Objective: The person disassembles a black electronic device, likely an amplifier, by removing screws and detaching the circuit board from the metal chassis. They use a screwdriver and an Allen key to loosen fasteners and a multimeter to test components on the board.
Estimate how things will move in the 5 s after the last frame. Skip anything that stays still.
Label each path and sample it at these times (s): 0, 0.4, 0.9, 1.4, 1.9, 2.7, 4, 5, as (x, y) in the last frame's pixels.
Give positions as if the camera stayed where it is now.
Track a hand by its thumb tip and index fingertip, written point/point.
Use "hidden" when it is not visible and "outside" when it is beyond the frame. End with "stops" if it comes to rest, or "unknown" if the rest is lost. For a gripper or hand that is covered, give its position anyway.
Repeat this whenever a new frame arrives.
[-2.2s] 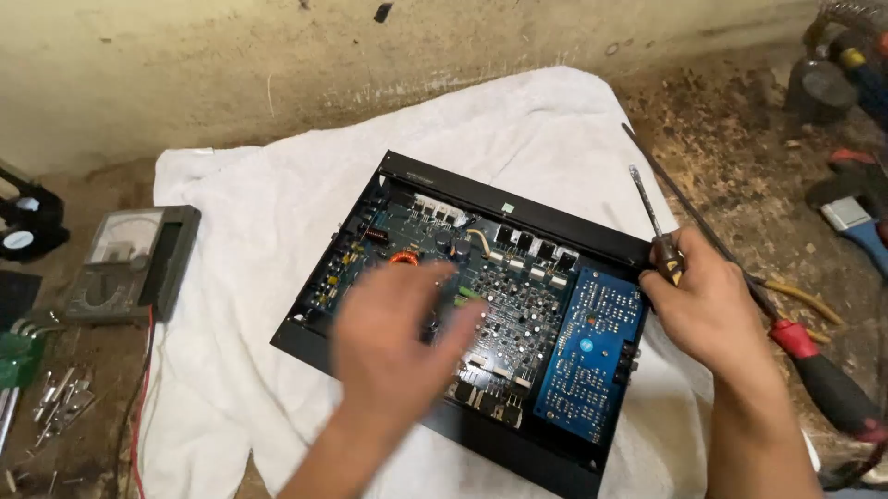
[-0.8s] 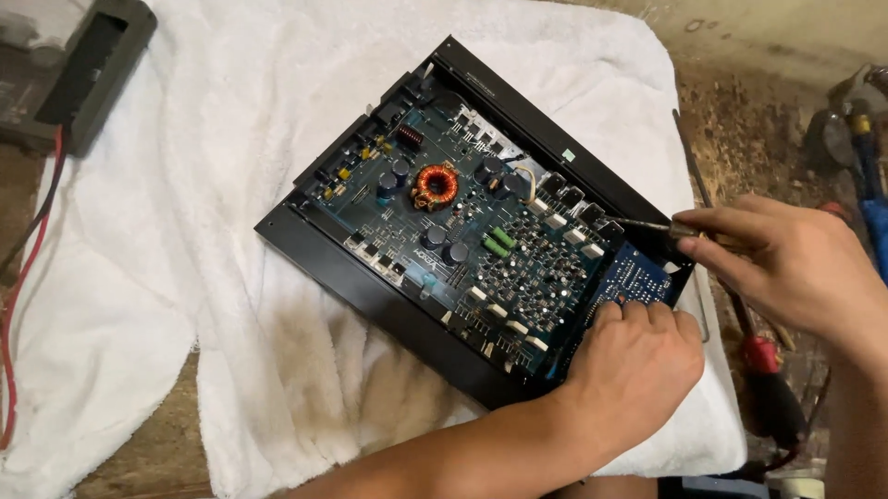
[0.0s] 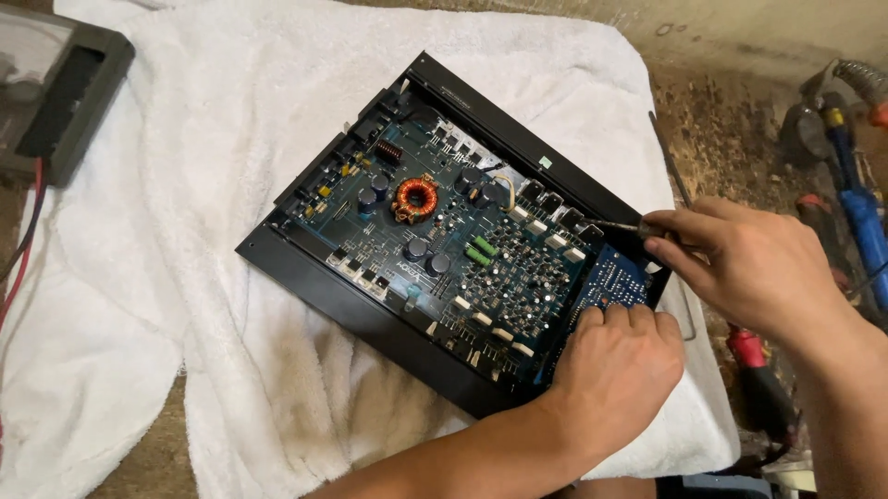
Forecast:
black amplifier with exposed circuit board: (452, 249) (455, 249) (594, 295) (675, 341) (654, 331) (681, 335) (776, 345) (569, 343)
small screwdriver with amber handle: (649, 230) (701, 233) (710, 285) stops
left hand: (651, 339)/(649, 336) (639, 338)/(644, 338) (705, 361)/(694, 351) (721, 369)/(709, 358) (717, 367)/(709, 361) (691, 475)/(682, 465) (765, 490)/outside outside
right hand: (648, 248)/(649, 218) (724, 250)/(724, 231) (725, 374)/(692, 353) (716, 468)/(690, 438) (714, 320)/(700, 298) (697, 315)/(705, 333) (746, 431)/(736, 427) (616, 445)/(602, 449)

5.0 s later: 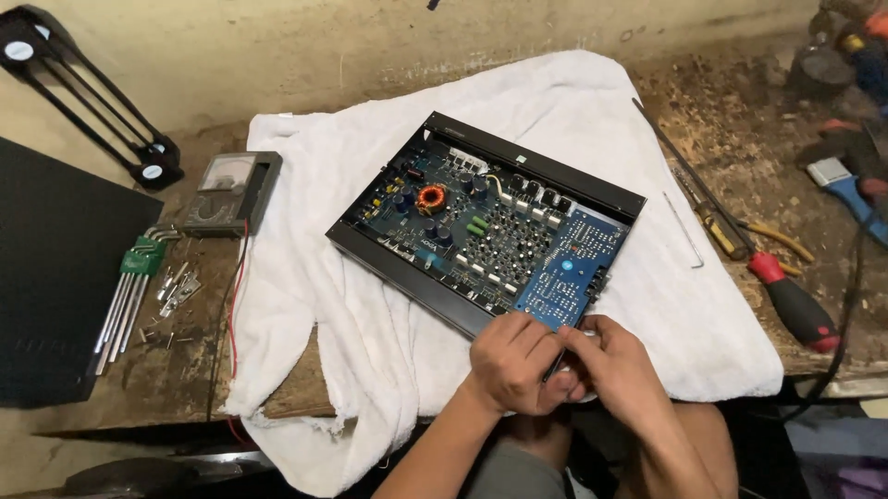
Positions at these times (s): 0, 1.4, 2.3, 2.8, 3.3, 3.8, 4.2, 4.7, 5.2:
black amplifier with exposed circuit board: (486, 243) (469, 246) (502, 240) (490, 244) (489, 238) (480, 234) (485, 238) (502, 238) (524, 238)
left hand: (569, 374)/(557, 348) (519, 293)/(524, 291) (506, 165)/(498, 172) (483, 168)/(489, 153) (397, 159)/(384, 174) (395, 153)/(387, 170) (398, 148)/(384, 154) (636, 204)/(604, 192) (640, 209)/(615, 191)
right hand: (563, 329)/(566, 342) (556, 341)/(556, 344) (572, 336)/(590, 302) (565, 334)/(587, 310) (614, 247)/(633, 246) (618, 229)/(623, 226) (626, 218)/(634, 228) (643, 224)/(642, 235) (648, 223)/(655, 236)

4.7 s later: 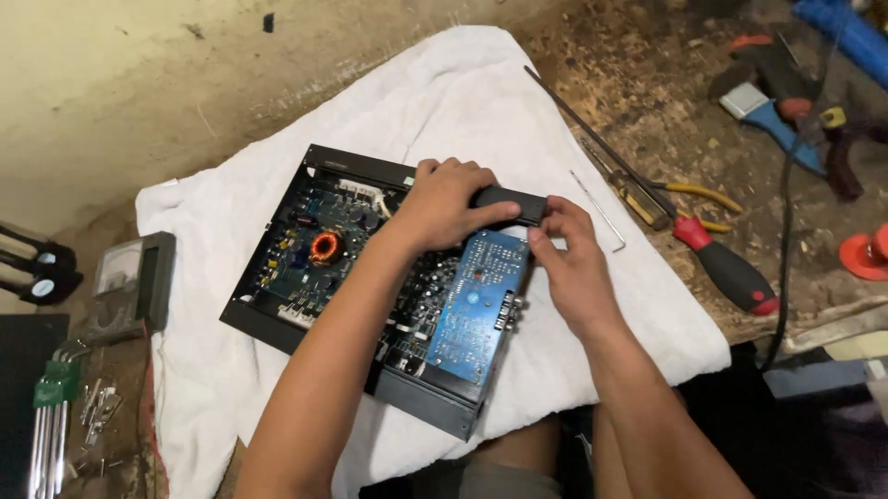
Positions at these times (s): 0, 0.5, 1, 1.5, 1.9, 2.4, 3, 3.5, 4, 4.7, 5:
black amplifier with exposed circuit board: (388, 284) (405, 282) (424, 280) (435, 283) (436, 285) (409, 252) (421, 248) (401, 242) (408, 255) (399, 254) (400, 258)
left hand: (519, 211)/(493, 197) (529, 213)/(504, 194) (508, 399)/(481, 381) (495, 408)/(487, 405) (468, 405)/(458, 408) (316, 374)/(321, 383) (341, 367)/(329, 369) (322, 350)/(317, 367) (330, 371)/(333, 376) (316, 372)/(324, 391) (325, 375)/(332, 393)
right hand: (534, 229)/(540, 238) (538, 229)/(552, 238) (530, 236)/(550, 241) (548, 225)/(543, 237) (548, 236)/(535, 223) (449, 382)/(430, 311) (446, 410)/(456, 313) (431, 414)/(429, 321) (459, 352)/(464, 260) (416, 371)/(449, 271) (423, 365)/(450, 280)

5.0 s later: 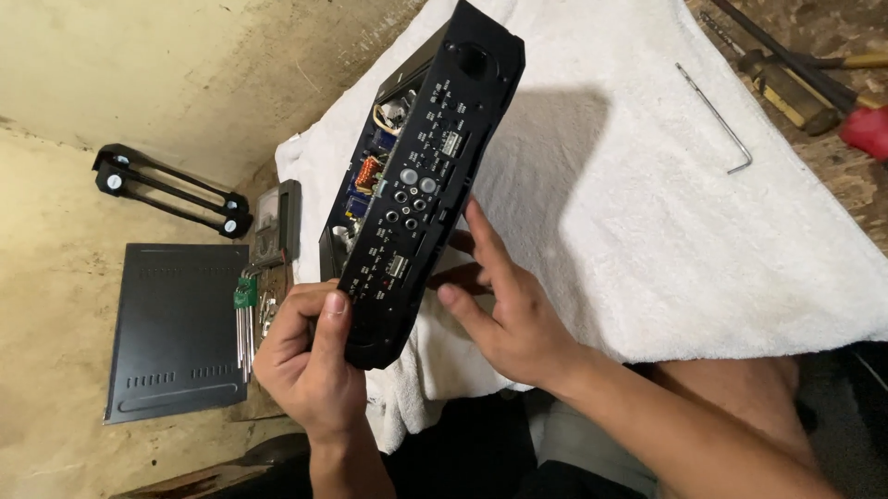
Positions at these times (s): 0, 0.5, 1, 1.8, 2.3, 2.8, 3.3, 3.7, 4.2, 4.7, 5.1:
black amplifier with exposed circuit board: (413, 187) (392, 192) (385, 194) (415, 198) (403, 234) (411, 228) (459, 220) (444, 220) (446, 209) stops
left hand: (336, 297)/(350, 313) (330, 303)/(345, 317) (324, 304)/(338, 320) (377, 318)/(391, 333) (454, 354)/(458, 358) (429, 346)/(441, 355) (322, 268)/(331, 238) (337, 187)/(345, 194) (337, 181)/(342, 187) (338, 186)/(334, 189) (334, 176)/(334, 188)
right hand: (445, 296)/(473, 210) (457, 283)/(476, 208) (462, 277)/(475, 210) (480, 272)/(501, 216) (510, 252)/(549, 300) (535, 242)/(558, 267) (544, 243)/(562, 261) (554, 234)/(571, 253) (571, 227)/(584, 245) (558, 233)/(576, 234) (572, 229)/(590, 231)

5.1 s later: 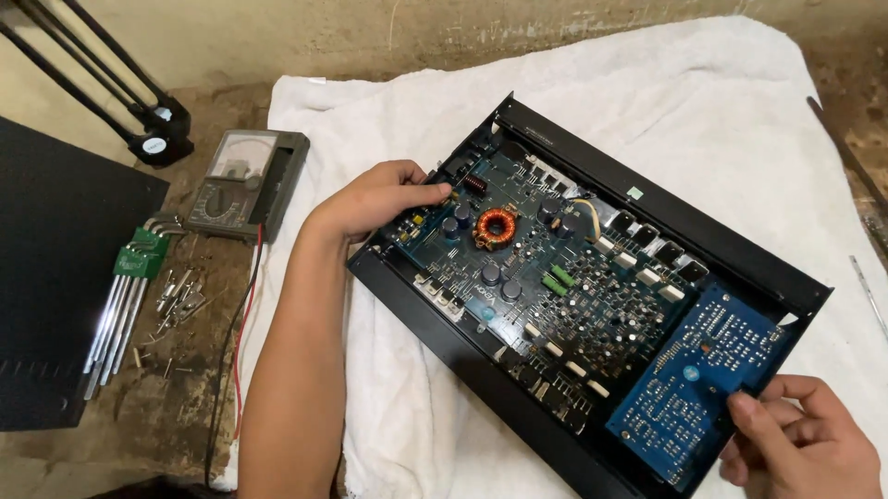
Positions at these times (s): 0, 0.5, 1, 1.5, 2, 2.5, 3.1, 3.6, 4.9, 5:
black amplifier with exposed circuit board: (586, 302) (593, 303) (601, 307) (606, 309) (596, 306) (610, 305) (569, 297) (529, 284) (582, 271) (569, 289)
left hand: (450, 189)/(424, 197) (453, 190)/(423, 201) (503, 315)/(512, 313) (498, 332)/(488, 340) (485, 251)/(474, 231) (441, 203)/(428, 215) (435, 215)/(415, 224) (423, 206)/(404, 223) (387, 178)/(389, 158) (399, 190)/(397, 152)
right hand: (731, 389)/(755, 401) (751, 393)/(769, 389) (738, 387)/(763, 389) (747, 392)/(766, 387) (744, 389)/(769, 385) (737, 394)/(762, 385) (760, 390)/(760, 398) (702, 385)/(736, 389) (785, 444)/(852, 444) (786, 468)/(872, 471)

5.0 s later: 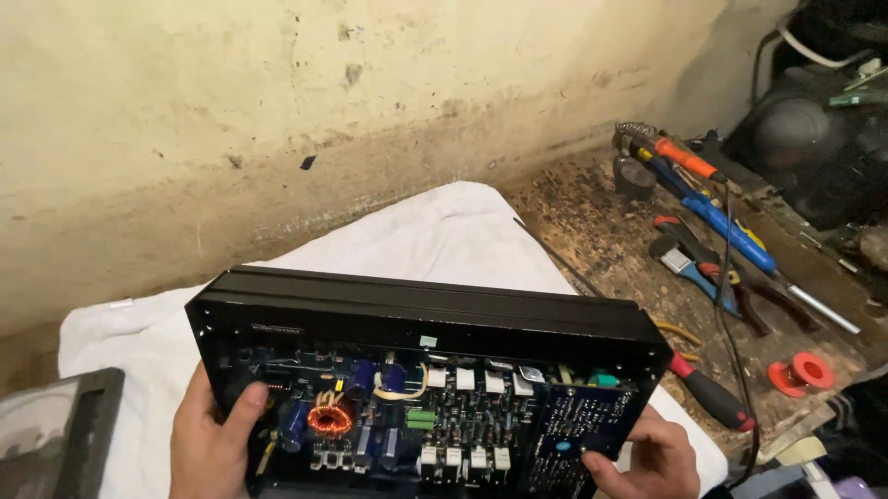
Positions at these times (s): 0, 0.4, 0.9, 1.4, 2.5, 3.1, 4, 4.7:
black amplifier with exposed circuit board: (423, 399) (452, 407) (440, 427) (398, 463) (398, 448) (441, 409) (444, 408) (409, 423)
left hand: (259, 382)/(244, 349) (217, 384)/(240, 383) (187, 404)/(230, 395) (155, 431)/(200, 405) (182, 421)/(208, 388) (203, 400)/(212, 393) (233, 388)/(230, 379) (285, 375)/(283, 355)
right hand: (594, 450)/(625, 423) (600, 463)/(654, 409) (692, 442)/(755, 398) (232, 391)/(255, 284) (278, 379)/(287, 299) (656, 426)/(617, 386) (618, 470)/(585, 411) (552, 420)/(536, 444)

